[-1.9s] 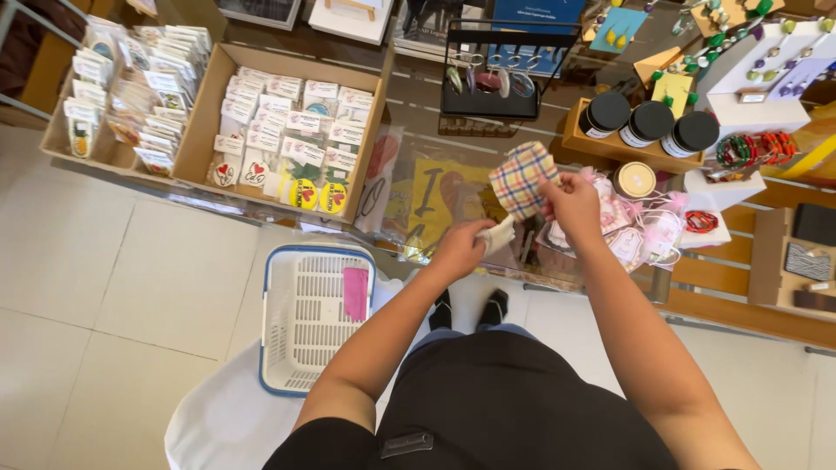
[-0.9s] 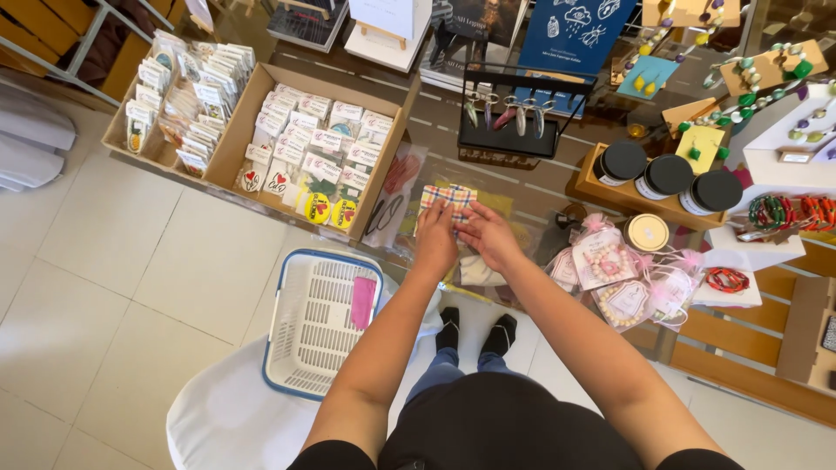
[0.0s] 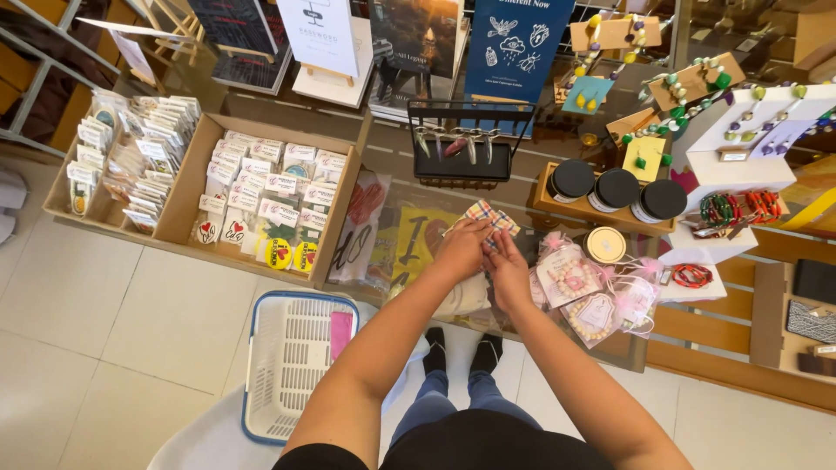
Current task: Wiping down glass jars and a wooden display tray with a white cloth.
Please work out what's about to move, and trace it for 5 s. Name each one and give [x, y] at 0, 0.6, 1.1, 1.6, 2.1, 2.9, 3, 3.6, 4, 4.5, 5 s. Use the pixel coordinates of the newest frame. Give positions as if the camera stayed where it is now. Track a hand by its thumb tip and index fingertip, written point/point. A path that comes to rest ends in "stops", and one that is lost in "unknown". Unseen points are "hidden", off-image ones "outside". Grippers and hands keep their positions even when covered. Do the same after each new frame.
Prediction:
plaid folded cloth: [489, 221] [440, 222] [361, 202] [356, 165] [424, 196] [482, 199] [482, 199] [482, 199] [482, 199] [485, 194] [488, 141]
black keychain display rack: [465, 142] [465, 142] [465, 142] [465, 142] [465, 142] [465, 141] [459, 142] [418, 143] stops
left hand: [481, 245]/[493, 230] [457, 250]/[456, 223] [389, 232]/[390, 205] [396, 194]/[392, 170] [455, 226]/[456, 199] [447, 188]/[449, 164] [442, 188]/[443, 164] [403, 193]/[401, 168] [430, 211]/[435, 188] [493, 223]/[497, 205] [500, 180]/[497, 158]
right hand: [491, 255]/[506, 229] [457, 239]/[469, 213] [398, 223]/[407, 196] [395, 194]/[406, 170] [455, 221]/[467, 198] [504, 179]/[518, 161] [498, 178]/[511, 162] [453, 181]/[470, 166] [460, 197]/[475, 179] [501, 222]/[509, 201] [500, 170]/[503, 150]

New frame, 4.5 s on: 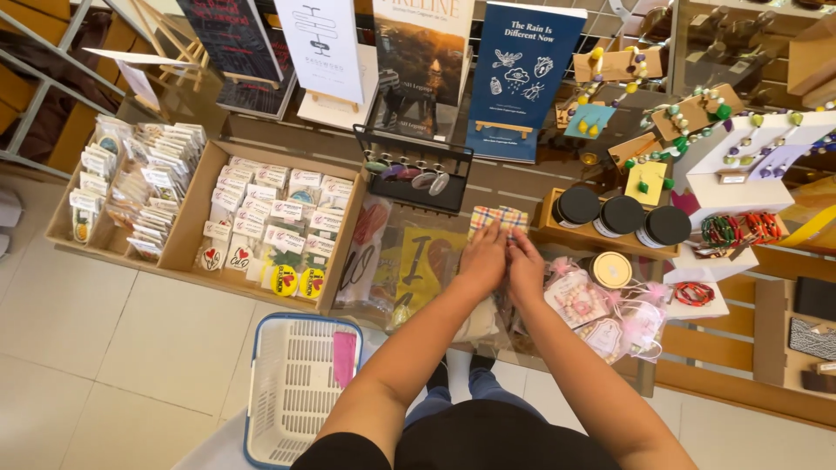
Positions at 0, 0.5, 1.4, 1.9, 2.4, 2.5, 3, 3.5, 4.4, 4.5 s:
plaid folded cloth: [498, 225] [498, 168] [522, 193] [507, 250] [511, 261] [513, 258] [521, 268] stops
large pink pouch with pink bead bracelet: [573, 296] [573, 296] [573, 296] [573, 296] [573, 296] [573, 296] [573, 296] [573, 296] [560, 304] [544, 308]
left hand: [503, 249]/[506, 230] [507, 204]/[504, 181] [530, 217]/[540, 202] [510, 276]/[525, 253] [525, 294]/[531, 263] [526, 285]/[531, 255] [533, 297]/[533, 263] [570, 290]/[561, 272] [550, 311]/[551, 307] [530, 314]/[530, 304]
right hand: [511, 247]/[518, 226] [508, 195]/[510, 174] [529, 218]/[531, 203] [528, 271]/[525, 259] [555, 282]/[545, 268] [563, 280]/[551, 267] [642, 303]/[624, 291] [629, 295]/[613, 280] [579, 318]/[589, 280] [562, 316]/[561, 305]

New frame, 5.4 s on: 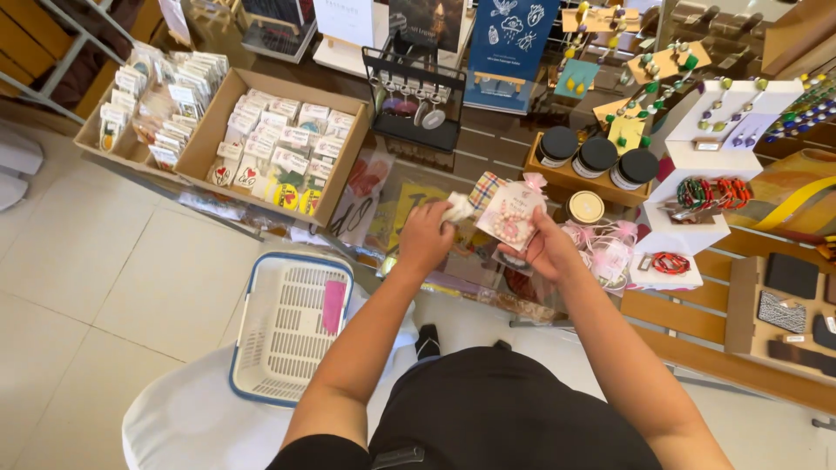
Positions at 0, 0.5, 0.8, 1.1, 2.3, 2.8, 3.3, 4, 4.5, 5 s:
white cloth: [457, 208] [522, 203] [533, 224] [510, 206] [511, 200] [471, 171] [471, 241] [381, 244] [331, 231] [347, 211]
large pink pouch with pink bead bracelet: [512, 213] [524, 223] [521, 198] [519, 208] [512, 212] [508, 205] [483, 208] [404, 209] [369, 204] [357, 198]
left hand: [446, 226]/[451, 208] [504, 222]/[520, 202] [519, 241]/[535, 224] [495, 229]/[511, 206] [497, 224]/[515, 201] [460, 203]/[468, 168] [472, 246]/[462, 217] [380, 243]/[372, 222] [331, 234]/[327, 211] [346, 225]/[343, 203]
right hand: [540, 208]/[525, 207] [550, 204]/[531, 199] [549, 195]/[529, 194] [539, 199]/[526, 195] [539, 200]/[504, 200] [532, 200]/[501, 197] [514, 199]/[470, 198] [408, 217]/[412, 197] [373, 213]/[375, 193] [382, 225]/[381, 207]

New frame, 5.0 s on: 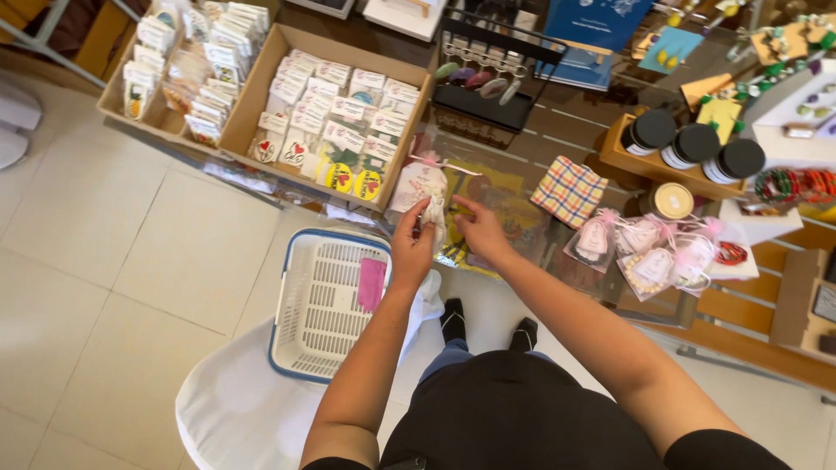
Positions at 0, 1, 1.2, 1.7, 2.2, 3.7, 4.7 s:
white cloth: [434, 209] [583, 240] [627, 230] [646, 221] [665, 222] [630, 224] [435, 216]
small pink pouch with dark bracelet: [593, 239] [597, 236] [619, 234] [628, 231] [639, 214] [613, 240] [460, 202]
left hand: [432, 225]/[430, 200] [576, 251]/[583, 228] [607, 246]/[625, 223] [624, 237]/[645, 216] [644, 239]/[671, 219] [610, 246]/[630, 223] [436, 217]/[428, 195]
right hand: [456, 219]/[455, 198] [613, 238]/[616, 238] [628, 228]/[634, 230] [641, 219]/[636, 213] [654, 213]/[645, 207] [624, 201]/[596, 213] [470, 196]/[477, 182]

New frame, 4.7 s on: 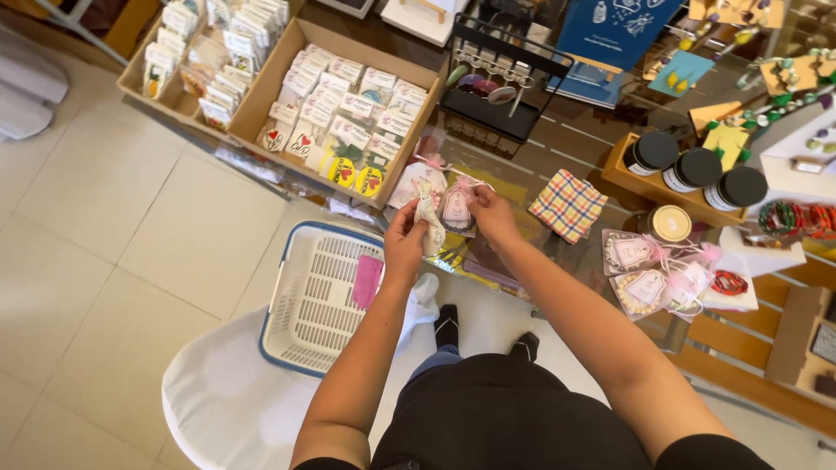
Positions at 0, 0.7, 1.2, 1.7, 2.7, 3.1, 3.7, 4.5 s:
plaid folded cloth: [567, 205] [560, 199] [574, 256] [585, 278] stops
white cloth: [428, 219] [506, 221] [572, 244] [619, 267] [610, 261] [614, 249] [675, 251] [652, 234]
pink pouch with cream bead bracelet: [641, 290] [641, 290] [641, 290] [641, 290] [708, 270] [676, 261] [645, 262] [641, 244]
left hand: [429, 221]/[423, 198] [505, 226]/[508, 203] [568, 250]/[575, 229] [610, 274]/[623, 256] [606, 264]/[613, 247] [615, 254]/[617, 233] [648, 264]/[675, 247] [615, 245]/[641, 234]
right hand: [467, 202]/[476, 189] [542, 220]/[540, 197] [555, 278]/[558, 261] [676, 276]/[685, 274] [761, 254]/[755, 241] [710, 255]/[688, 244] [683, 242]/[654, 235] [677, 232]/[664, 219]

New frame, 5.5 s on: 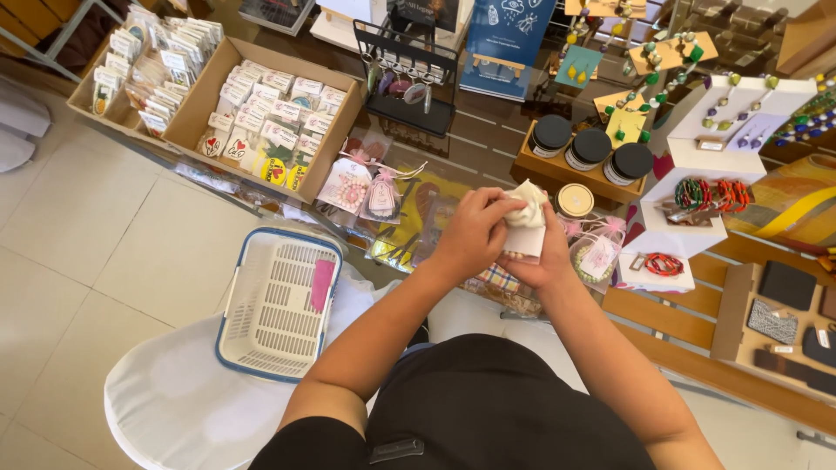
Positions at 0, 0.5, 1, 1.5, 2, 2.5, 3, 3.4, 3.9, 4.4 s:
white cloth: [526, 205] [416, 219] [346, 222] [389, 207] [456, 217] [526, 234] [516, 237] [552, 193] [537, 200] [482, 188]
pink pouch with cream bead bracelet: [525, 236] [454, 221] [416, 217] [421, 225] [409, 215] stops
small pink pouch with tag: [539, 232] [539, 232] [539, 232] [539, 232] [539, 232] [545, 232] [543, 232] [547, 217] [533, 185] [500, 198]
left hand: [500, 224]/[524, 207] [405, 230]/[413, 207] [342, 225]/[345, 204] [379, 209]/[387, 190] [448, 221]/[460, 202] [510, 243]/[524, 228] [509, 241]/[519, 225] [528, 203]/[553, 189] [515, 209]/[537, 201] [477, 199]/[485, 175]
right hand: [551, 198]/[510, 196] [461, 210]/[451, 216] [415, 209]/[426, 200] [418, 227]/[432, 209] [554, 243]/[559, 244] [559, 232]/[571, 235] [549, 227]/[562, 221] [567, 198]/[567, 200] [561, 184]/[558, 179] [514, 175]/[505, 166]

